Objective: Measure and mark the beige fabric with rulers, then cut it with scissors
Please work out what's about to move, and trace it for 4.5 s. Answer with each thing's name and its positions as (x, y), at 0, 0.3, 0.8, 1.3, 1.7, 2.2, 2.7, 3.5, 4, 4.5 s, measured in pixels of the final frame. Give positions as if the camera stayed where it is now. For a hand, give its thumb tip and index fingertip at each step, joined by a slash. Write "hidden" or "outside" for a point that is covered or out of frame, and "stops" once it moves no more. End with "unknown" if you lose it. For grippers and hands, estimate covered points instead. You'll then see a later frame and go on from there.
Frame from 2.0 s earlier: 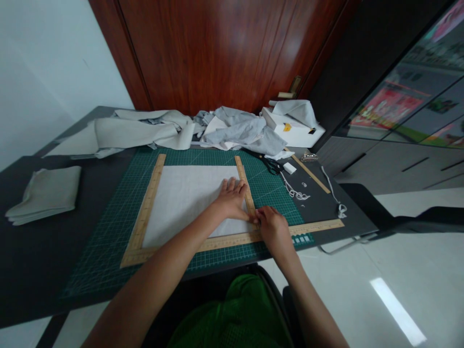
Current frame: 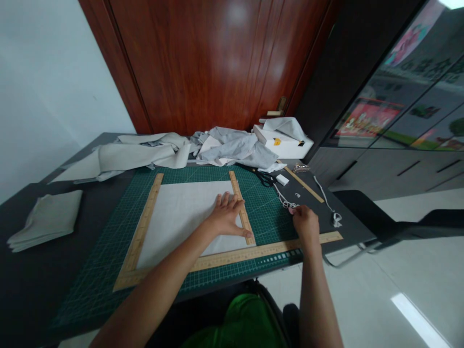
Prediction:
long wide wooden ruler: (233, 256) (233, 256) (242, 256) (242, 257) (245, 258) (244, 261) (249, 258) stops
right hand: (296, 211)/(293, 211) (275, 211)/(272, 214) (252, 257)/(245, 251) (260, 264)/(254, 248) (255, 257)/(253, 248) (251, 239)/(253, 244) (255, 245)/(255, 241) (256, 257)/(245, 256) (255, 255)/(247, 253) (231, 259)/(223, 266)

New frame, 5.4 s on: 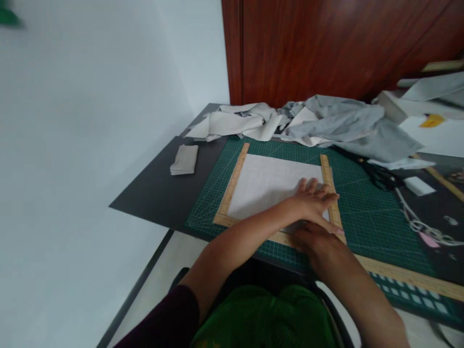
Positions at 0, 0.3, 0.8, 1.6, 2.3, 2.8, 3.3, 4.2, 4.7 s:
short wooden ruler: (235, 178) (235, 178) (235, 178) (235, 178) (235, 178) (237, 167) (238, 168) (231, 172) (230, 164)
long wide wooden ruler: (328, 253) (328, 254) (325, 253) (325, 243) (331, 251) stops
left hand: (338, 234)/(337, 196) (334, 233)/(337, 197) (333, 232)/(336, 197) (335, 227)/(336, 192) (292, 174)/(285, 156) (240, 156)/(237, 154) (243, 157)/(241, 155) (240, 162)/(233, 158) (235, 152)/(233, 146)
right hand: (274, 216)/(272, 208) (269, 201)/(267, 189) (268, 209)/(262, 198) (307, 235)/(295, 240) (305, 242)/(289, 244) stops

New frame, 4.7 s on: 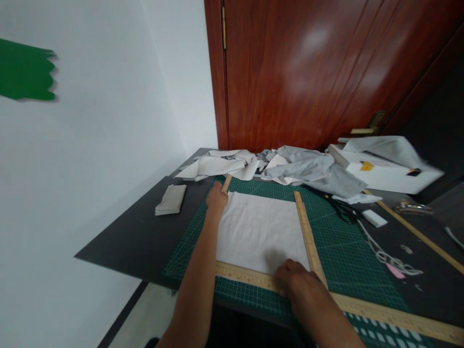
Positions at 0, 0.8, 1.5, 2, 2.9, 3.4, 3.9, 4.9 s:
short wooden ruler: (218, 204) (250, 217) (255, 216) (259, 215) (265, 206) stops
short wooden ruler: (307, 235) (307, 235) (307, 235) (307, 235) (307, 235) (307, 235) (316, 232) (338, 233)
left hand: (223, 192)/(222, 187) (266, 215)/(269, 218) (273, 222)/(279, 222) (294, 233)/(291, 219) (295, 231)/(281, 208) (294, 224)/(280, 206) unknown
right hand: (293, 288)/(278, 290) (294, 288)/(279, 290) (292, 286)/(278, 290) (293, 286)/(279, 290) (293, 288)/(278, 289) (291, 287)/(278, 289) (314, 264)/(302, 259) (263, 291)/(262, 284)

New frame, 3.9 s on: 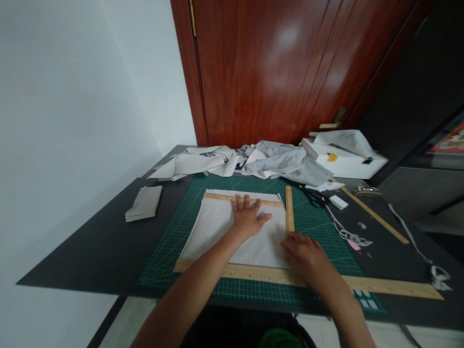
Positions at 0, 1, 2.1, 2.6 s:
short wooden ruler: (291, 221) (309, 220) stops
long wide wooden ruler: (294, 277) (296, 276) (285, 283) (284, 281)
right hand: (290, 251)/(280, 248) (245, 285)/(244, 278) (251, 309)/(242, 292) (249, 294)/(238, 285)

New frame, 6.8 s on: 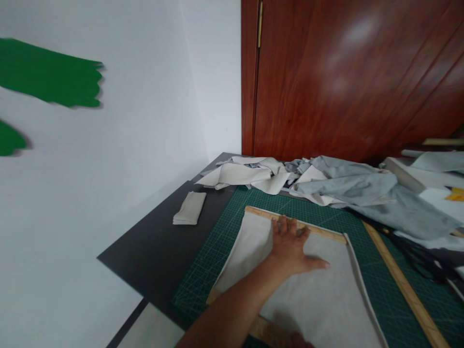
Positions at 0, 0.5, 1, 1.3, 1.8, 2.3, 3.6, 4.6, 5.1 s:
short wooden ruler: (293, 224) (291, 221) (287, 217) stops
short wooden ruler: (401, 282) (401, 282) (401, 282) (401, 282) (401, 282) (401, 282) (406, 277) (395, 268) (401, 275)
left hand: (334, 270)/(309, 228) (331, 261)/(308, 227) (327, 255)/(307, 224) stops

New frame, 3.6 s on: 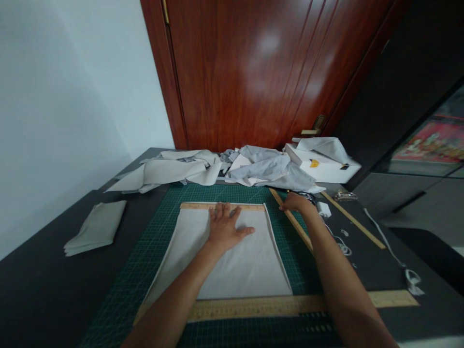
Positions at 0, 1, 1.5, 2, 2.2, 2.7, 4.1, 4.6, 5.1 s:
short wooden ruler: (296, 224) (292, 221) (296, 224) (296, 224) (296, 224) (292, 218) (299, 212) (303, 209) (309, 210)
right hand: (280, 208)/(283, 204) (277, 207)/(279, 204) (293, 199)/(296, 196) (323, 200)/(326, 197) (300, 195)/(305, 197) (271, 202)/(275, 198) (270, 212)/(271, 210) (279, 216)/(277, 211) (278, 212)/(275, 210)

